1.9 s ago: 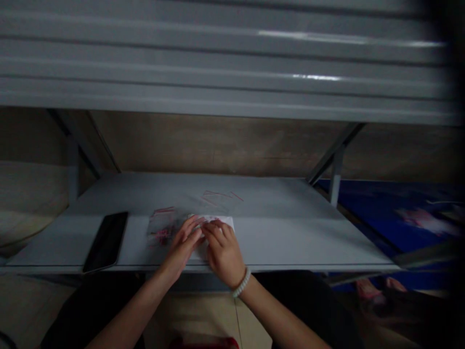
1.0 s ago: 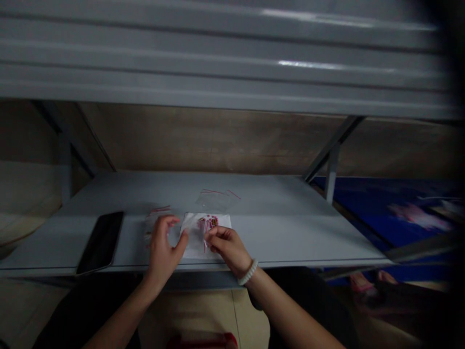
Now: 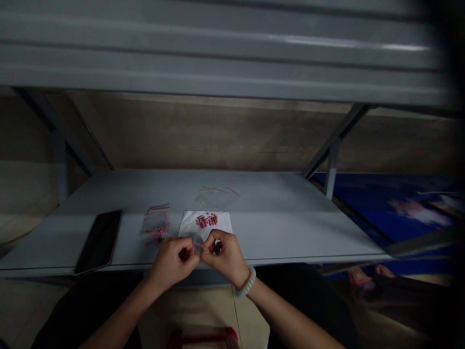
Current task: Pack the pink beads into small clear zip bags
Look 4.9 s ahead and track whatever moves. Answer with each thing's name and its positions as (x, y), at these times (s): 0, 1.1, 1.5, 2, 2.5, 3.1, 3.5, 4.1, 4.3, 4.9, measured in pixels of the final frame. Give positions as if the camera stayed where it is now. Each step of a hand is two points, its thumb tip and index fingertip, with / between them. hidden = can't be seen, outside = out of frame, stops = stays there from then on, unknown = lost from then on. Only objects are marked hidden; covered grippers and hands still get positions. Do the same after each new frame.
small clear zip bag: (198, 244) (192, 239) (190, 237) (192, 240) (194, 240) (193, 242) stops
left hand: (192, 253)/(188, 262) (201, 246)/(198, 225) (200, 242)/(195, 221) (203, 245)/(197, 224) stops
right hand: (204, 250)/(205, 252) (217, 224)/(215, 229) (220, 224)/(216, 223) (210, 224)/(209, 224) (221, 219)/(217, 219) (206, 230)/(204, 229) (218, 219)/(216, 220) (207, 229)/(206, 228) (204, 233)/(201, 232) (211, 225)/(209, 226)

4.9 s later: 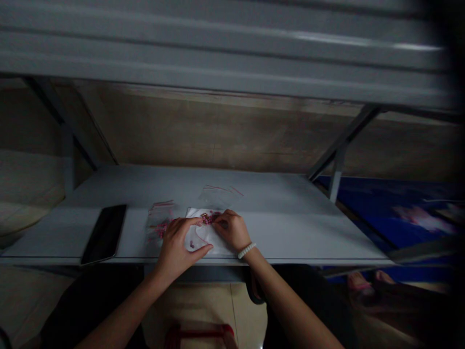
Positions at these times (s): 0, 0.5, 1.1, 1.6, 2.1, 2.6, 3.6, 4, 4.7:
small clear zip bag: (195, 238) (197, 240) (197, 239) (196, 238) (197, 238) (196, 237) (198, 238) (197, 239) (205, 228)
left hand: (208, 243)/(203, 223) (210, 244)/(206, 223) (209, 244)/(205, 224) (208, 243)/(204, 222) (209, 242)/(205, 223) (207, 241)/(203, 222) (211, 245)/(208, 223) (204, 240)/(204, 222) (197, 227)/(196, 230)
right hand: (215, 222)/(213, 223) (218, 217)/(216, 219) (222, 217)/(220, 218) (220, 216)/(220, 218) (213, 222)/(211, 222) (219, 219)/(214, 216) (219, 219)/(215, 219) (203, 240)/(200, 232) (213, 229)/(214, 220)

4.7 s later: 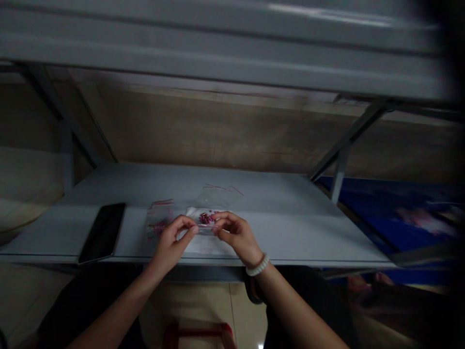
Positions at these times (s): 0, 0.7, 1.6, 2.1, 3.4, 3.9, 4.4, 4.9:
small clear zip bag: (204, 228) (200, 247) (205, 240) (204, 247) (153, 204) (156, 206) stops
left hand: (196, 226)/(195, 230) (196, 234)/(197, 242) (191, 227)/(191, 232) (196, 233)/(196, 239) (150, 203)/(146, 195) (154, 205)/(153, 190) (199, 236)/(211, 227) (206, 236)/(210, 226)
right hand: (213, 230)/(214, 220) (207, 241)/(206, 242) (216, 233)/(218, 229) (205, 238)/(207, 246) (243, 207)/(237, 199) (240, 214)/(230, 207) (243, 219)/(230, 206) (243, 210)/(233, 202)

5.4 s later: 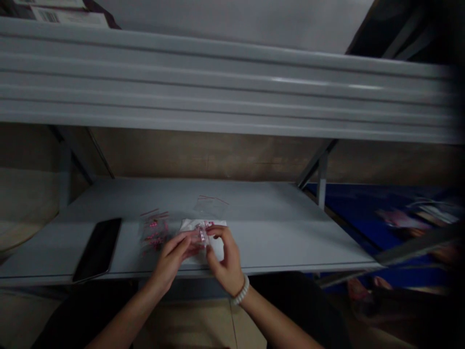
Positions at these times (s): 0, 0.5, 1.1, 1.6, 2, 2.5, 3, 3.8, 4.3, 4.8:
small clear zip bag: (198, 237) (198, 238) (202, 248) (201, 252) (202, 249) (199, 251) (193, 245) stops
left hand: (193, 237)/(197, 233) (189, 236)/(186, 229) (201, 253)/(198, 262) (195, 264)/(191, 270) (191, 261)/(192, 255) (201, 261)/(205, 238) (199, 252)/(199, 232) stops
right hand: (209, 249)/(203, 237) (207, 245)/(207, 249) (198, 257)/(203, 261) (206, 261)/(208, 266) (210, 253)/(210, 256) (208, 253)/(210, 257) (213, 235)/(210, 232) (210, 232)/(208, 233) (219, 225)/(217, 225) (216, 225)/(216, 227)

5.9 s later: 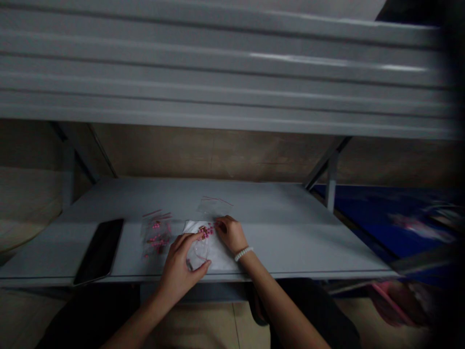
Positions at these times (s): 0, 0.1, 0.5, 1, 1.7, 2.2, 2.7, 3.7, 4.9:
left hand: (204, 258)/(205, 235) (204, 259)/(206, 235) (204, 258)/(206, 235) (204, 257)/(204, 234) (203, 257)/(206, 236) (203, 254)/(204, 233) (204, 255)/(205, 234) (206, 256)/(205, 233) (197, 242)/(195, 238)
right hand: (218, 226)/(213, 224) (219, 225)/(215, 224) (220, 223)/(216, 223) (203, 246)/(201, 247) (221, 218)/(215, 221) (207, 250)/(203, 244) (213, 223)/(207, 225) (217, 227)/(211, 227) (208, 246)/(206, 241)

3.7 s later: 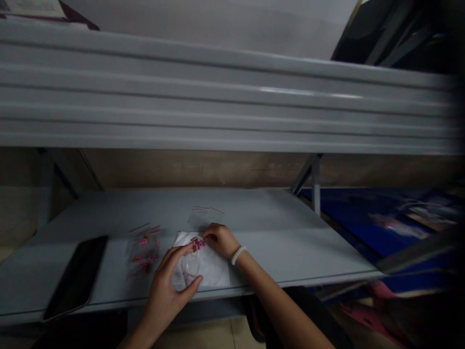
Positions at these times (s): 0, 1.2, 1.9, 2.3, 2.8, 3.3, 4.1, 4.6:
small clear zip bag: (189, 269) (189, 273) (184, 270) (182, 274) (184, 276) (163, 274) (142, 246) (142, 246)
left hand: (195, 272)/(193, 247) (184, 258)/(183, 252) (172, 257)/(170, 259) (181, 263)/(182, 266) (176, 262)/(176, 270) (156, 254)/(154, 258) (137, 230)/(135, 222) (169, 247)/(174, 237)
right hand: (208, 238)/(201, 239) (196, 261)/(194, 256) (194, 253)/(205, 252) (190, 262)/(194, 264) (190, 262)/(194, 269) (174, 270)/(183, 247) (225, 235)/(213, 231) (225, 238)/(214, 230)

